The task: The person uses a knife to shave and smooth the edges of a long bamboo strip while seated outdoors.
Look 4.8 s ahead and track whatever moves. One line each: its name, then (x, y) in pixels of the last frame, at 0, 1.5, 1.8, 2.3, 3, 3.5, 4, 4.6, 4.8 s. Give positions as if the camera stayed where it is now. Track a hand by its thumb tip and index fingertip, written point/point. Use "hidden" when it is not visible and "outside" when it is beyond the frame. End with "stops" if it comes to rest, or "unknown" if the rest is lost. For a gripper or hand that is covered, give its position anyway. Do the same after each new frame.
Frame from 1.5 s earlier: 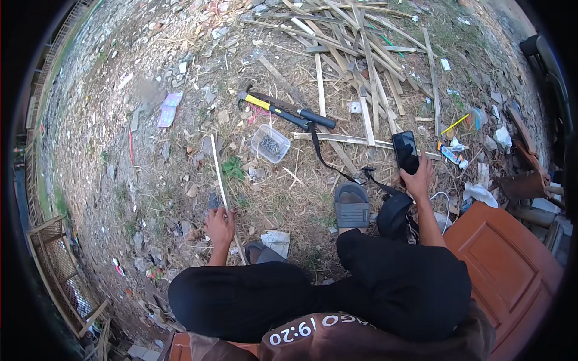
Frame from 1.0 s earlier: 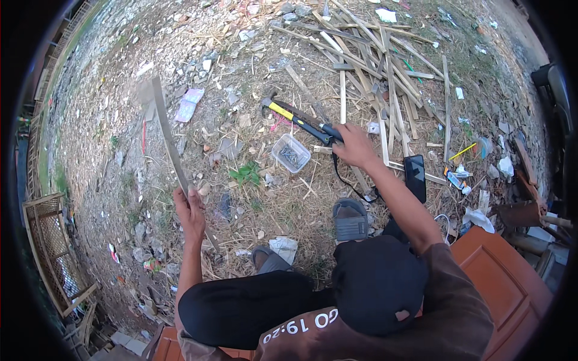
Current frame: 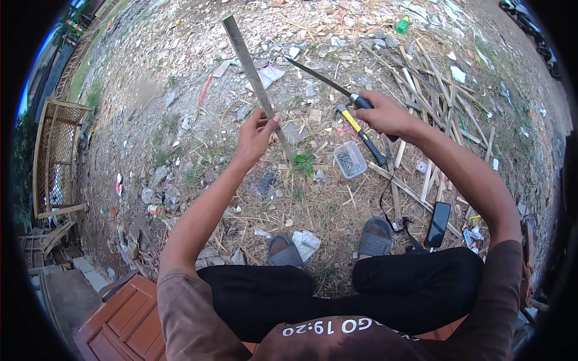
long bamboo strip: (258, 90) (284, 102) (262, 104) (183, 133) (189, 118) (200, 120) (209, 120) (215, 116) (212, 116)
long knife with black handle: (345, 93) (340, 79) (324, 74) (306, 67) (295, 75) (235, 133) (236, 149) (236, 142) (253, 147)
left hand: (280, 117)/(275, 113) (282, 153)/(274, 143) (244, 145)/(234, 136) (125, 147)/(119, 135) (142, 103)/(148, 99) (156, 93)/(162, 90) (147, 86)/(155, 91) (156, 83)/(164, 97) (153, 82)/(163, 98)
right hand: (357, 113)/(362, 113) (352, 98)/(354, 97) (336, 93)/(339, 90) (318, 90)/(325, 83) (301, 93)/(311, 89) (240, 158)/(248, 152) (242, 165)/(248, 160) (243, 159)/(249, 156) (259, 161)/(265, 159)

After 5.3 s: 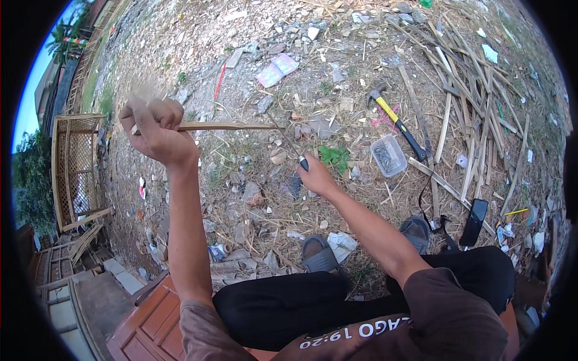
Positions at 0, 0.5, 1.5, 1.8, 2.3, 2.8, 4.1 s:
long bamboo strip: (215, 125) (203, 129) (215, 115) (216, 113) (221, 113) (222, 111) (286, 96)
long knife with black handle: (295, 151) (273, 129) (224, 128) (259, 137) (254, 139) (266, 141) (397, 61)
left hand: (130, 100)/(147, 111) (122, 118)/(134, 116) (144, 102)/(149, 100) (142, 101)/(149, 91) (151, 102)/(150, 100) (163, 95)/(158, 100) (190, 161)/(172, 136)
right hand: (297, 168)/(304, 163) (280, 156)/(287, 150) (239, 150)/(251, 144) (269, 143)/(260, 153) (257, 140)/(251, 156) (262, 138)/(257, 153) (371, 52)/(377, 59)

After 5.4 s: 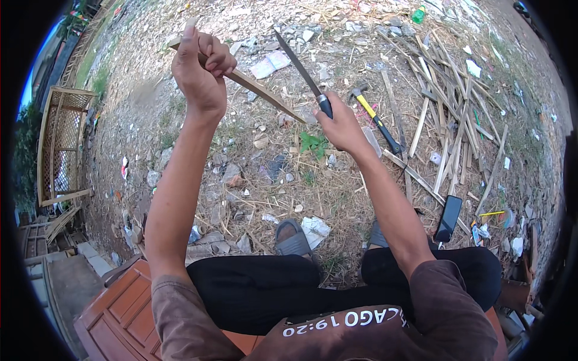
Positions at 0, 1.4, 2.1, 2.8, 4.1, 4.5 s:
long knife with black handle: (314, 88) (299, 127) (301, 132) (311, 132) (271, 120) (268, 107)
left hand: (180, 30)/(204, 52) (151, 52)/(178, 66) (167, 37)/(201, 55) (172, 27)/(209, 47) (154, 41)/(175, 67) (157, 42)/(181, 70)
right hand: (313, 110)/(320, 101) (296, 147)/(304, 142) (306, 150)/(313, 145) (311, 150)/(319, 145) (280, 144)/(287, 137) (282, 135)/(288, 127)

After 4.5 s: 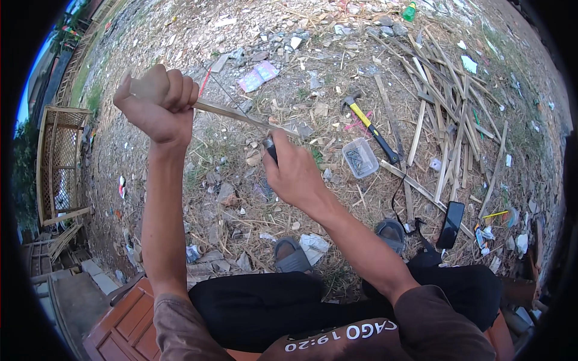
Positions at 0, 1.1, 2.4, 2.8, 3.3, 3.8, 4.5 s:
long bamboo strip: (224, 111) (235, 110) (237, 106) (238, 110) (231, 106) (236, 110) (243, 111)
long knife with black handle: (256, 126) (286, 133) (279, 136) (274, 124) (271, 120) (275, 135) (264, 132)
left hand: (127, 73)/(156, 100) (138, 65)/(169, 93) (134, 67)/(169, 96) (137, 66)/(168, 95) (127, 69)/(163, 101) (123, 82)/(160, 111) (135, 76)/(168, 107)
right hand: (273, 156)/(280, 147) (286, 152)/(294, 145) (281, 156)/(291, 152) (282, 155)/(292, 149) (274, 147)/(281, 144) (269, 155)/(279, 152) (266, 155)/(277, 151)

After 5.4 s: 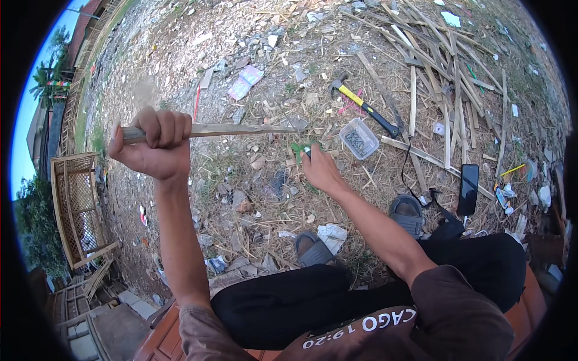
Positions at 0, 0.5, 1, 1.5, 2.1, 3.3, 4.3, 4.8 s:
long knife with black handle: (301, 143) (290, 140) (256, 139) (265, 143) (246, 140) (273, 140) (294, 149) (303, 152)
left hand: (112, 125)/(147, 140) (107, 124)/(142, 137) (109, 121)/(143, 135) (107, 126)/(143, 136) (108, 127)/(143, 138) (107, 130)/(141, 142) (106, 120)/(136, 130) (107, 119)/(135, 128)
right hand: (301, 152)/(309, 152) (289, 152)/(298, 151) (265, 159)/(273, 155) (263, 154)/(274, 154) (254, 160)/(266, 156) (283, 156)/(290, 153) (300, 164)/(307, 162) (307, 165)/(315, 165)

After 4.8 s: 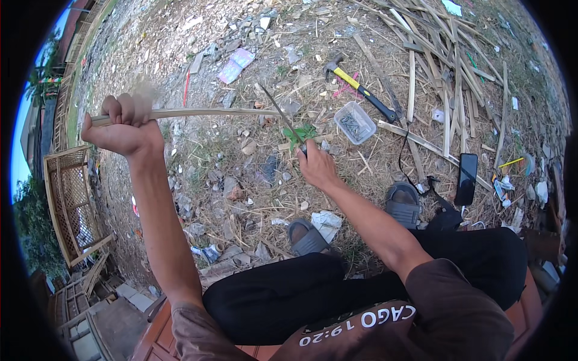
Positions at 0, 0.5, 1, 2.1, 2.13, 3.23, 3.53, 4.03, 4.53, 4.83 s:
long bamboo strip: (190, 112) (186, 112) (189, 112) (193, 109) (191, 110) (199, 94) (218, 104) (208, 75) (199, 102) (184, 94)
long knife with black handle: (296, 135) (291, 135) (267, 125) (303, 131) (302, 130) (284, 95) (290, 98) (300, 94) (290, 92) (296, 93)
left hand: (86, 112)/(114, 120) (86, 109)/(117, 119) (79, 124)/(116, 130) (72, 119)/(116, 124) (70, 119)/(114, 124) (205, 78)/(184, 67) (253, 101)/(237, 89) (227, 91)/(198, 82) (169, 101)/(206, 97) (149, 104)/(185, 91)
right hand: (300, 149)/(309, 149) (297, 149)/(305, 149) (271, 140)/(278, 131) (296, 140)/(304, 137) (303, 139)/(311, 136) (279, 122)/(283, 117) (282, 122)/(287, 117) (295, 121)/(298, 117) (287, 119)/(292, 113) (291, 119)/(297, 113)

